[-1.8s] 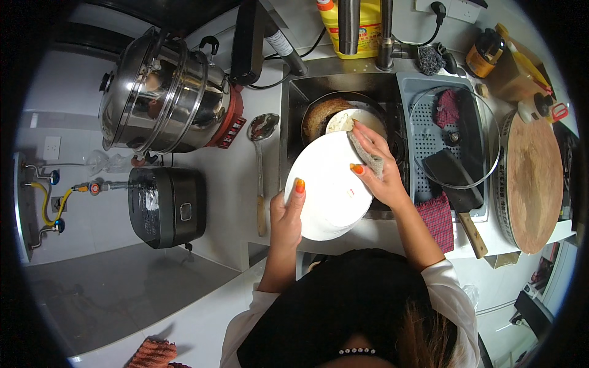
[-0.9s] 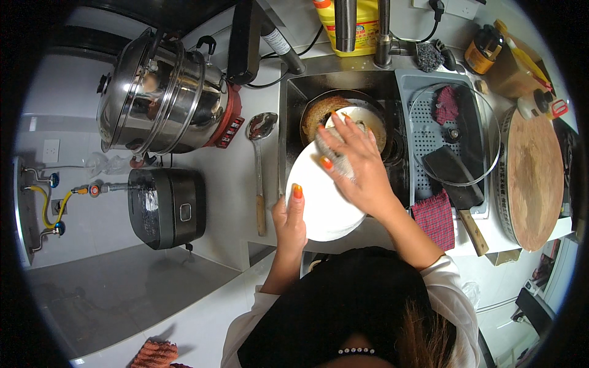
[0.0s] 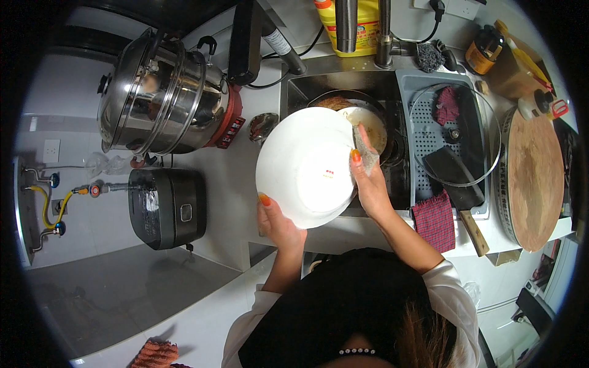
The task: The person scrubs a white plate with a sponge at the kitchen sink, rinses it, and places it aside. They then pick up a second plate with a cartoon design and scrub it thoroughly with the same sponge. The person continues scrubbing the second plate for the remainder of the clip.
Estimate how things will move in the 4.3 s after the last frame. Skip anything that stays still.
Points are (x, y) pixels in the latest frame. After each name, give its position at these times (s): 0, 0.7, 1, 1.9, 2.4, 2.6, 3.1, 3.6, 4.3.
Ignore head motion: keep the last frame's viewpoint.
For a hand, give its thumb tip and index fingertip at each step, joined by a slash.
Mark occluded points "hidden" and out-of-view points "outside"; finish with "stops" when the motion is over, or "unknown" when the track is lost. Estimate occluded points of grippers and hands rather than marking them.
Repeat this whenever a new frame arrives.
deep white plate with rose design: (306, 168) (322, 181) (321, 182) (331, 190) (318, 176) (315, 175) (308, 180) (290, 187) (271, 187)
gray dish sponge cloth: (364, 152) (365, 151) (355, 151) (344, 150) (361, 155) (353, 158) (324, 179) (313, 207) (282, 175)
left hand: (262, 199)/(275, 175) (282, 186)/(298, 177) (283, 189)/(299, 177) (292, 184)/(309, 188) (268, 179)/(285, 164) (266, 184)/(280, 166) (260, 194)/(273, 171) (236, 205)/(252, 183) (222, 198)/(242, 176)
right hand: (353, 156)/(359, 130) (352, 165)/(355, 127) (346, 166)/(343, 128) (340, 164)/(333, 131) (351, 163)/(354, 132) (344, 168)/(351, 129) (316, 207)/(309, 161) (316, 240)/(294, 218) (282, 193)/(265, 156)

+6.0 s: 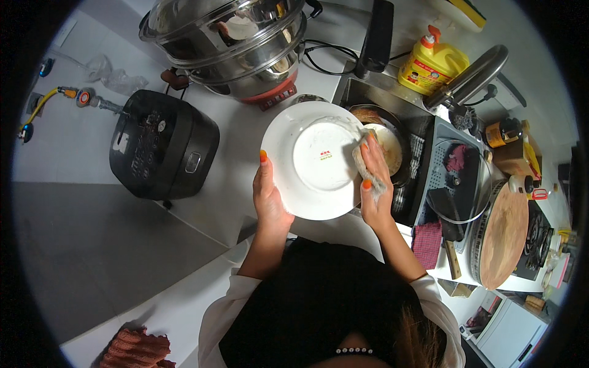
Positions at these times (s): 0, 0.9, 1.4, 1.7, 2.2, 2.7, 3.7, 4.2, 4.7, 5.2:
deep white plate with rose design: hidden (336, 177) (334, 173) (330, 172) (330, 177) (332, 173) (343, 163) (328, 172) (323, 176) (323, 181)
gray dish sponge cloth: (368, 164) (337, 162) (330, 188) (344, 189) (369, 170) (393, 178) (397, 195) (347, 203) (346, 212) (379, 171)
right hand: (361, 178)/(361, 147) (329, 184)/(322, 155) (332, 221)/(318, 200) (339, 221)/(334, 196) (363, 181)/(367, 153) (389, 170)/(376, 166) (367, 192)/(370, 173) (342, 206)/(338, 192) (341, 214)/(335, 202) (380, 164)/(374, 160)

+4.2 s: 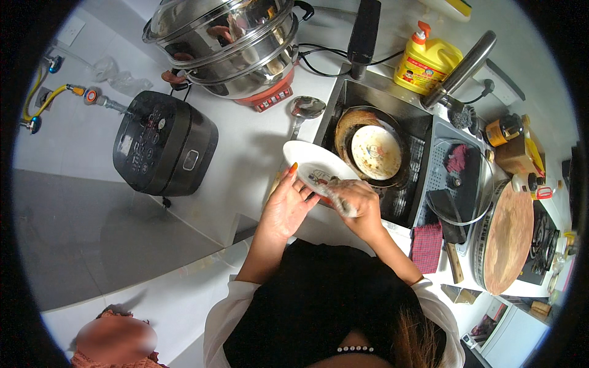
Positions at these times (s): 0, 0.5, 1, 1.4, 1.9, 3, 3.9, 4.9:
deep white plate with rose design: (320, 168) (319, 175) (319, 180) (315, 176) (306, 169) (297, 155) (299, 151) (296, 155)
gray dish sponge cloth: (340, 200) (339, 209) (374, 169) (364, 165) (352, 156) (335, 141) (337, 139) (334, 146)
left hand: (289, 170)/(302, 160) (291, 193)/(301, 183) (292, 197)/(300, 182) (290, 195)/(298, 181) (282, 189)/(289, 178) (269, 163)/(270, 162) (269, 158)/(272, 160) (259, 163)/(256, 168)
right hand: (335, 203)/(330, 188) (334, 211)/(328, 199) (374, 161)/(370, 158) (362, 157)/(358, 155) (347, 150)/(344, 149) (333, 133)/(331, 138) (337, 133)/(333, 135) (334, 142)/(329, 145)

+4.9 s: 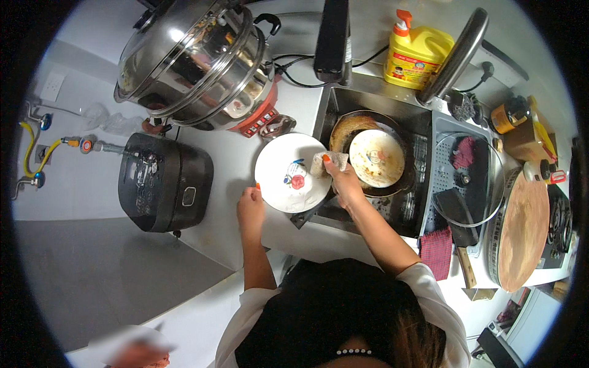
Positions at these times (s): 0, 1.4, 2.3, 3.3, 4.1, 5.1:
food-stained white plate with cartoon design: (377, 158) (370, 158) (374, 159) (371, 149) (355, 155) (352, 155)
gray dish sponge cloth: (328, 163) (387, 154) (364, 159) (370, 179) (366, 185) (357, 190)
left hand: (256, 188)/(255, 192) (355, 169)/(347, 167) (350, 155)/(359, 153) (347, 146)/(358, 146) (325, 156)/(337, 152) (312, 162)/(320, 155)
right hand: (326, 159)/(323, 161) (383, 150)/(392, 147) (353, 166)/(360, 147) (368, 192)/(366, 167) (369, 202)/(359, 180) (360, 200)/(350, 189)

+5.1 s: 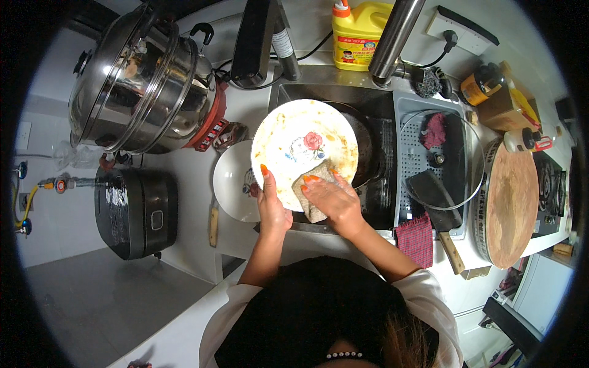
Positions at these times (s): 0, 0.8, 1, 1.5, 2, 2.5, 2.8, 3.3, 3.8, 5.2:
food-stained white plate with cartoon design: (305, 155) (298, 160) (298, 161) (299, 158) (299, 156) (304, 166) (306, 161) (303, 159) (298, 159) (288, 162)
gray dish sponge cloth: (316, 190) (334, 162) (329, 174) (307, 194) (301, 196) (330, 189) (335, 183) (310, 198) (308, 197) (315, 195)
left hand: (262, 170)/(273, 159) (260, 173)/(268, 164) (260, 173)/(268, 166) (262, 174)/(271, 164) (259, 173)/(267, 162) (261, 171)/(273, 159) (268, 176)/(277, 162) (278, 187)/(288, 174) (264, 184)/(270, 169) (260, 185)/(263, 171)
right hand: (321, 200)/(307, 191) (340, 177)/(326, 165) (335, 189)/(321, 176) (317, 214)/(297, 190) (307, 210)/(292, 194) (334, 196)/(323, 191) (339, 193)/(330, 186) (314, 216)/(300, 198) (312, 212)/(298, 199) (322, 214)/(303, 199)

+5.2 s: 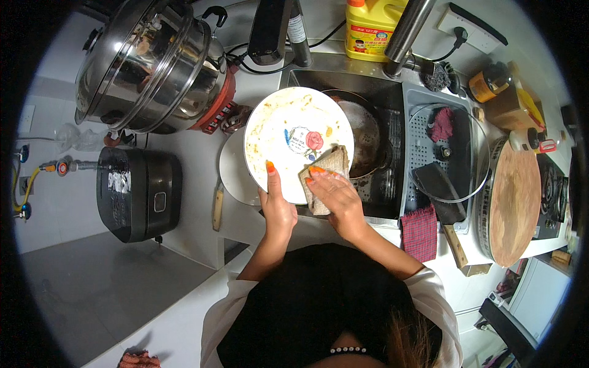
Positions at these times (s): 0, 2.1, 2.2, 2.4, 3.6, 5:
gray dish sponge cloth: (324, 179) (326, 173) (324, 173) (315, 180) (335, 168) (317, 186)
left hand: (269, 166)/(272, 153) (263, 165)/(266, 154) (264, 165)/(267, 154) (264, 165)/(268, 151) (263, 163)/(268, 150) (256, 162)/(266, 150)
right hand: (329, 199)/(312, 182) (331, 193)/(314, 179) (329, 195)/(312, 180) (320, 203)/(300, 185) (337, 186)/(321, 174) (318, 204)/(301, 194)

